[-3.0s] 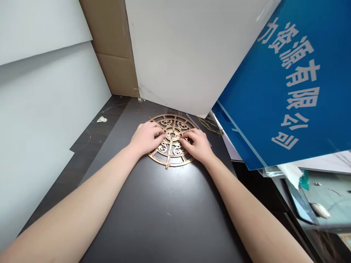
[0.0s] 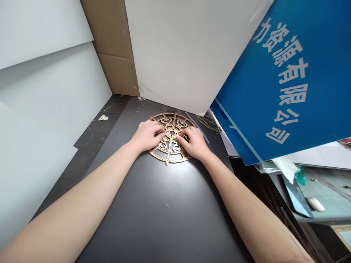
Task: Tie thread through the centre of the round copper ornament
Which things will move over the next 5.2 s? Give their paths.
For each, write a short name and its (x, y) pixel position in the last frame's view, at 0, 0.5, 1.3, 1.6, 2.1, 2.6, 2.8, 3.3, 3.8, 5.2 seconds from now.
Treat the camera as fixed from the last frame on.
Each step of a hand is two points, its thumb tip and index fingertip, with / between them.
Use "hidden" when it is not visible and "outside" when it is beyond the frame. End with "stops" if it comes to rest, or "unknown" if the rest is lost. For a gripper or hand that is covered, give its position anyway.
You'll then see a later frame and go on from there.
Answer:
left hand: (164, 134)/(164, 135) (163, 132)/(162, 134) (166, 133)/(166, 134) (169, 134)/(163, 137) (173, 132)/(168, 137) (173, 133)/(167, 138) (172, 132)/(168, 135) (170, 131)/(167, 130) (166, 125)/(164, 125) (169, 128)/(166, 133)
right hand: (177, 137)/(180, 138) (178, 138)/(180, 137) (177, 139)/(179, 139) (177, 138)/(179, 138) (166, 149)/(172, 137) (177, 133)/(177, 138) (181, 131)/(179, 136) (186, 126)/(185, 132) (187, 125)/(187, 133) (171, 144)/(175, 148)

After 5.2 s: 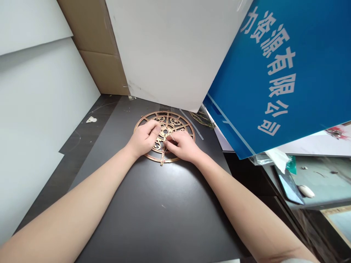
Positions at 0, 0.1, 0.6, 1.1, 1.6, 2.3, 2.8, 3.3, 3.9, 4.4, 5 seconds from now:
thin gold thread: hidden hidden hidden hidden hidden hidden (197, 130) (194, 143) (174, 155) (158, 136) (152, 131)
left hand: (161, 127)/(158, 132) (156, 122)/(154, 128) (149, 115)/(150, 118) (157, 123)/(153, 126) (159, 134)/(155, 135) (162, 124)/(161, 127) (174, 135)/(167, 140) (176, 137)/(172, 143) (174, 144)/(176, 141) (171, 128)/(168, 137) (163, 121)/(162, 123)
right hand: (164, 143)/(169, 146) (165, 141)/(169, 146) (168, 136)/(171, 141) (168, 136)/(170, 140) (169, 137)/(172, 141) (169, 133)/(171, 138) (176, 126)/(176, 130) (178, 122)/(173, 125) (162, 143)/(155, 133) (161, 147)/(163, 126) (171, 130)/(171, 133)

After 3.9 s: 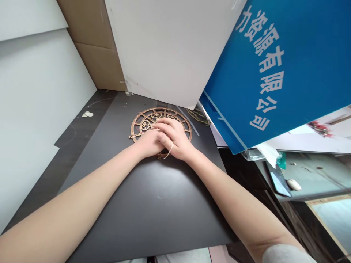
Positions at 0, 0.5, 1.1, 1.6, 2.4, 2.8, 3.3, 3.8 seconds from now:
thin gold thread: (171, 149) (154, 131) (149, 126) (175, 102) (186, 111) (191, 111) stops
left hand: (170, 139)/(173, 137) (168, 122)/(165, 133) (160, 116)/(159, 119) (145, 110)/(141, 105) (135, 122)/(139, 121) (143, 128)/(135, 127) (143, 131)/(137, 130) (145, 126)/(135, 129)
right hand: (159, 136)/(152, 128) (157, 141)/(159, 121) (168, 125)/(168, 129) (170, 123)/(172, 122) (169, 124)/(170, 123) stops

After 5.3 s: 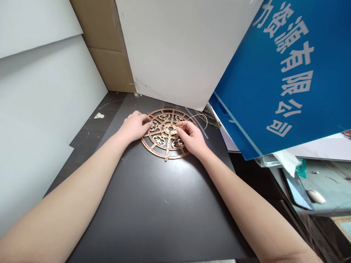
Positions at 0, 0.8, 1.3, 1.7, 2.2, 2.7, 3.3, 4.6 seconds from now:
left hand: (151, 124)/(150, 121) (149, 121)/(145, 122) (155, 125)/(155, 118) (156, 124)/(157, 119) (154, 123)/(155, 122) (152, 124)/(152, 124) (154, 120)/(153, 120) (157, 108)/(164, 112)
right hand: (176, 128)/(176, 128) (175, 129)/(175, 129) (176, 129)/(176, 129) (175, 130)/(175, 129) (175, 130)/(175, 130) (175, 130)/(174, 130) (175, 130)/(175, 130) (169, 136)/(171, 142)

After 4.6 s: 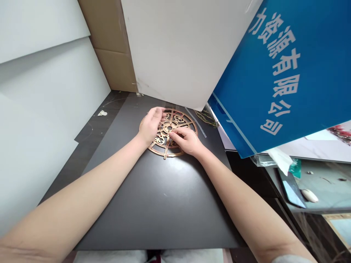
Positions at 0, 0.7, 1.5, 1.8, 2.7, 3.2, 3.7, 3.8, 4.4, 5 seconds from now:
thin gold thread: hidden (209, 120) (210, 123) (189, 143) (179, 137) (158, 131) (158, 133) (161, 134) (167, 138) (163, 133)
left hand: (158, 106)/(164, 110) (181, 138)/(175, 137) (171, 119)/(169, 122) (175, 130)/(176, 128) (180, 132)/(173, 140) (176, 125)/(174, 134) (177, 126)/(176, 126) (177, 127)/(177, 128) (178, 131)/(182, 130) (174, 129)/(176, 129)
right hand: (168, 133)/(171, 139) (190, 116)/(186, 122) (188, 117)/(181, 121) (173, 131)/(167, 126) (174, 130)/(174, 129) (179, 126)/(178, 127) (174, 131)/(174, 131) (173, 131)/(174, 130) (177, 131)/(174, 130) (176, 130)/(173, 129)

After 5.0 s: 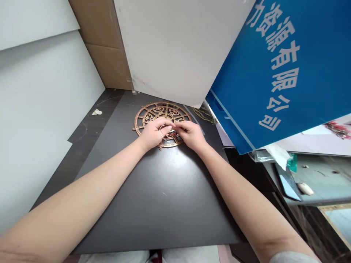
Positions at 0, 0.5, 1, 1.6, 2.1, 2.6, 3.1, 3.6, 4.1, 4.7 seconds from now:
thin gold thread: (161, 131) (157, 127) (163, 133) (164, 134) (163, 131) (160, 126) (157, 123) stops
left hand: (172, 127)/(174, 127) (170, 122)/(171, 122) (173, 128)/(175, 128) (175, 129)/(177, 130) (172, 128)/(174, 128) (171, 124)/(173, 123) (167, 120)/(169, 119) stops
right hand: (174, 128)/(171, 127) (173, 128)/(175, 128) (173, 128)/(175, 123) (175, 127)/(173, 127) (177, 126)/(176, 127) (177, 125)/(176, 122) (174, 126)/(175, 126) (174, 127)/(176, 125) (171, 130)/(174, 128) (175, 125)/(176, 125)

